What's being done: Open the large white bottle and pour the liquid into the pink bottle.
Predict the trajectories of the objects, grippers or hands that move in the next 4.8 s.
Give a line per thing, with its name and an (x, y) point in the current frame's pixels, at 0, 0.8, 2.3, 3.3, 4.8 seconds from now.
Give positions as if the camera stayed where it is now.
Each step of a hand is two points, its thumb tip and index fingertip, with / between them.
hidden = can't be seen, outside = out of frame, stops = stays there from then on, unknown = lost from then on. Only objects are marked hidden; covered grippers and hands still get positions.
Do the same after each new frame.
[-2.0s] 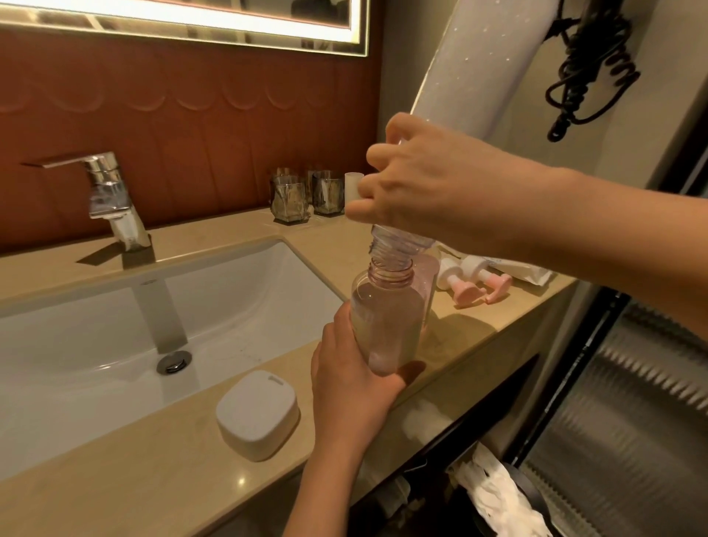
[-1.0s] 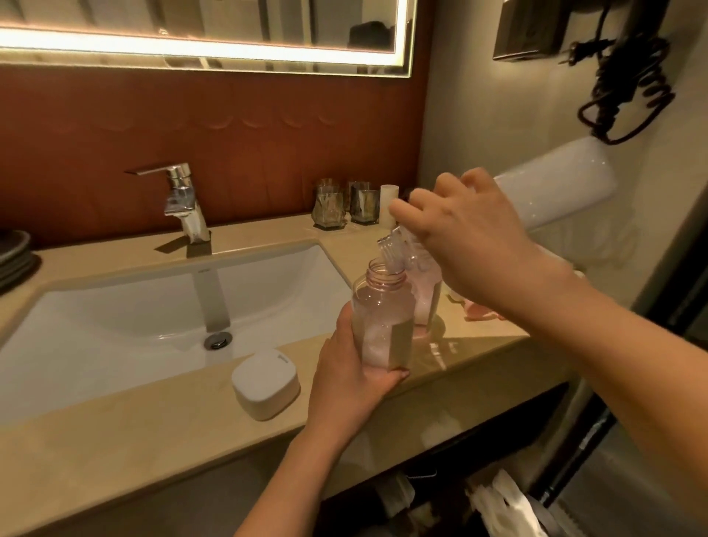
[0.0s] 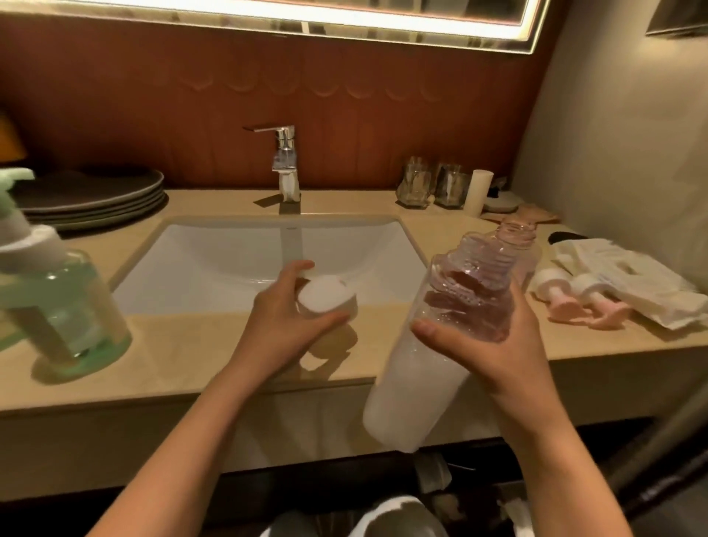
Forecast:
large white bottle: (440, 345) (364, 285) (366, 296) (367, 296) (383, 258)
white bottle cap: (327, 299) (376, 176) (379, 185) (382, 195) (401, 160)
left hand: (350, 311)/(318, 256) (403, 186)/(404, 142) (440, 192)/(392, 101) (436, 218)/(407, 143) (286, 184)/(312, 166)
right hand: (413, 338)/(445, 254) (324, 276)/(358, 203) (328, 280)/(358, 208) (333, 283)/(359, 213) (349, 212)/(402, 171)

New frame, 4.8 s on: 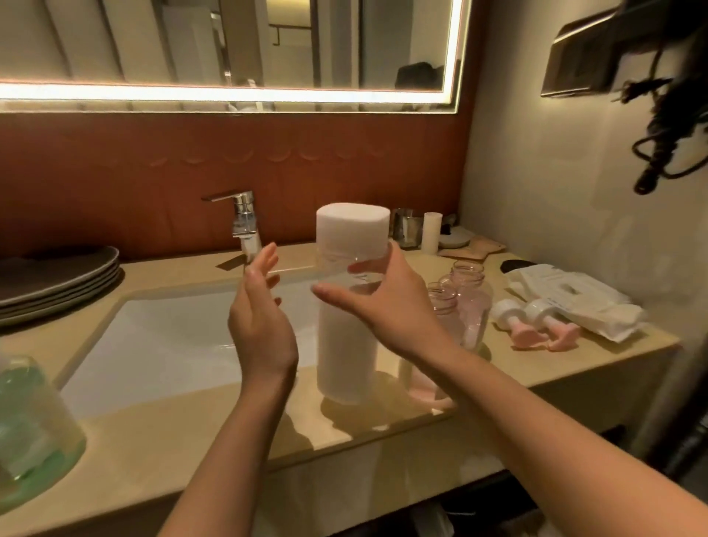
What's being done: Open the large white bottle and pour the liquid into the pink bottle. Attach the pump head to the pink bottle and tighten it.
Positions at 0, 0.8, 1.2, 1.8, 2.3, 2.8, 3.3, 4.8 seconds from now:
large white bottle: (348, 321) (461, 216) (451, 249) (453, 241) stops
white bottle cap: (353, 230) (498, 152) (469, 202) (457, 203) stops
pink and white pump head: (519, 327) (519, 327) (519, 327) (519, 327) (514, 316) (517, 312) (570, 241) (438, 251)
left hand: (246, 263)/(271, 241) (394, 318)/(403, 305) (468, 380)/(423, 301) (463, 404)/(419, 304) (452, 402)/(420, 313) (449, 400)/(422, 318) stops
right hand: (310, 284)/(356, 236) (453, 191)/(477, 174) (439, 240)/(463, 211) (457, 238)/(477, 219) (502, 322)/(519, 298) (514, 310)/(519, 289) (560, 197)/(568, 201) (410, 210)/(420, 215)

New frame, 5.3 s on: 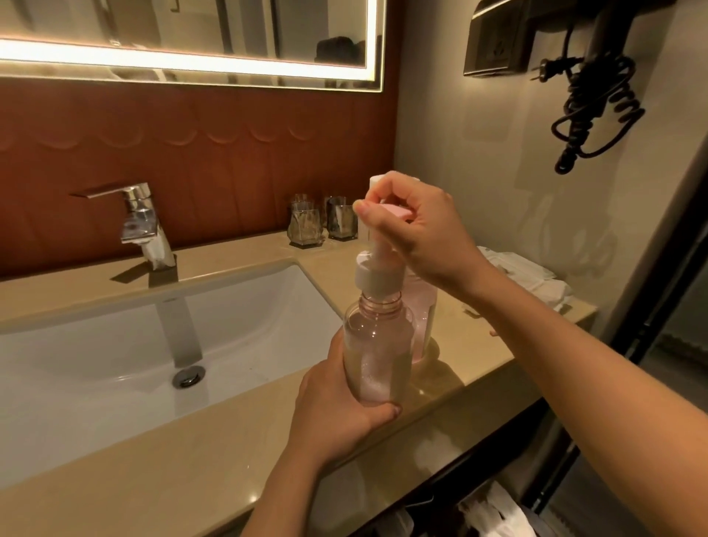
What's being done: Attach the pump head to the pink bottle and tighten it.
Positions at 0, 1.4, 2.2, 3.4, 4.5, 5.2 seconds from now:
pink and white pump head: (384, 249) (383, 276) (372, 274) (374, 267) (358, 278) (369, 283)
left hand: (406, 411)/(368, 326) (408, 405)/(368, 322) (404, 405)/(368, 349) (405, 406)/(369, 349) (405, 402)/(375, 357) (404, 407)/(366, 354)
right hand: (352, 199)/(360, 209) (341, 311)/(371, 284) (361, 287)/(355, 255) (320, 297)/(360, 256) (329, 300)/(318, 281) (358, 311)/(368, 275)

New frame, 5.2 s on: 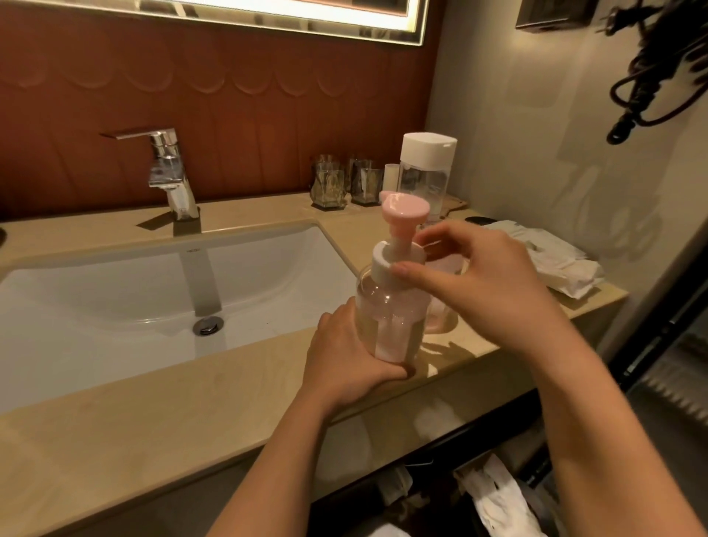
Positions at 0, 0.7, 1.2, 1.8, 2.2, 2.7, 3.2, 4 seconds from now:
pink translucent bottle: (391, 314) (379, 314) (384, 306) (385, 297) (395, 289) (434, 255) stops
pink translucent bottle: (445, 293) (445, 293) (445, 293) (436, 269) (467, 282) (456, 307) (405, 309) (400, 306)
pink and white pump head: (400, 236) (406, 226) (401, 227) (403, 217) (414, 209) (437, 187) stops
left hand: (420, 368)/(385, 315) (416, 353)/(383, 309) (425, 358)/(373, 306) (409, 344)/(352, 283) (400, 337)/(351, 259) (447, 378)/(388, 264) (425, 353)/(395, 281) (431, 368)/(390, 297)
right hand: (386, 263)/(399, 230) (355, 228)/(372, 243) (458, 278)/(451, 265) (402, 293)/(449, 219) (432, 303)/(490, 238) (415, 336)/(477, 262) (371, 344)/(428, 257) (513, 287)/(537, 261)

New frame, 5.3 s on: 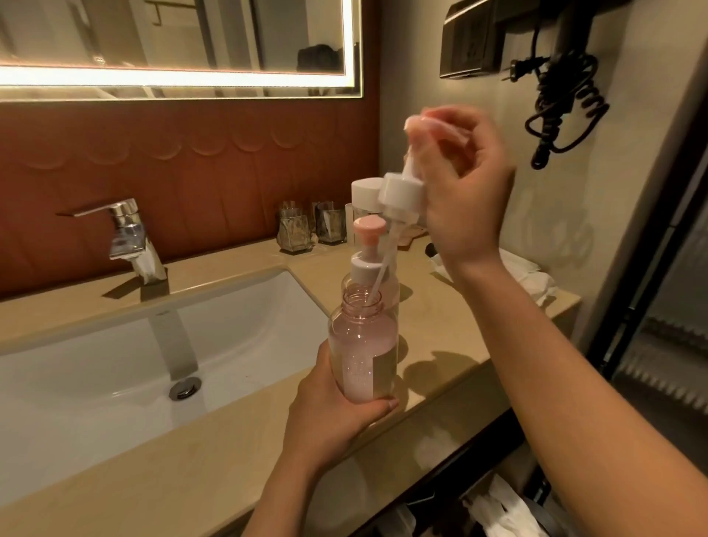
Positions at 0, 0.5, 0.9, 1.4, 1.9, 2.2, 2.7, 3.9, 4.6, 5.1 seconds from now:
pink and white pump head: (413, 166) (358, 249) (353, 277) stops
right hand: (415, 127)/(424, 123) (351, 225)/(356, 205) (344, 258)/(347, 229) (357, 282)/(377, 214) (322, 284)/(305, 269) (336, 304)/(325, 269) (306, 311)/(328, 265) (330, 304)/(344, 276) (337, 297)/(330, 271) (316, 303)/(332, 279)

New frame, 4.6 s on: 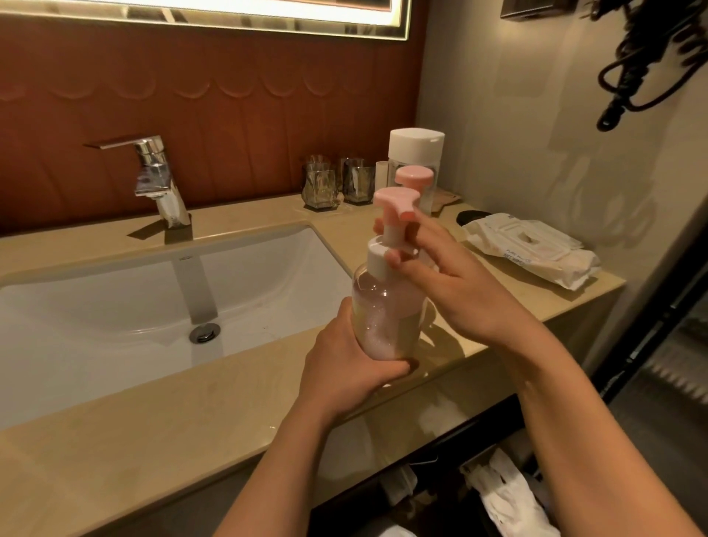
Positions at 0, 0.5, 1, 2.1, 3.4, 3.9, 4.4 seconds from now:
pink translucent bottle: (388, 312) (386, 312) (376, 317) (360, 314) (372, 314) (384, 316) (384, 316)
left hand: (420, 365)/(381, 302) (423, 365)/(383, 305) (422, 351)/(385, 301) (400, 332)/(381, 312) (398, 358)/(363, 295) (377, 424)/(319, 332) (165, 368)/(164, 324)
right hand: (371, 247)/(364, 221) (346, 254)/(364, 231) (348, 245)/(372, 234) (352, 255)/(371, 242) (348, 232)/(393, 201) (388, 375)/(424, 310) (185, 362)/(183, 334)

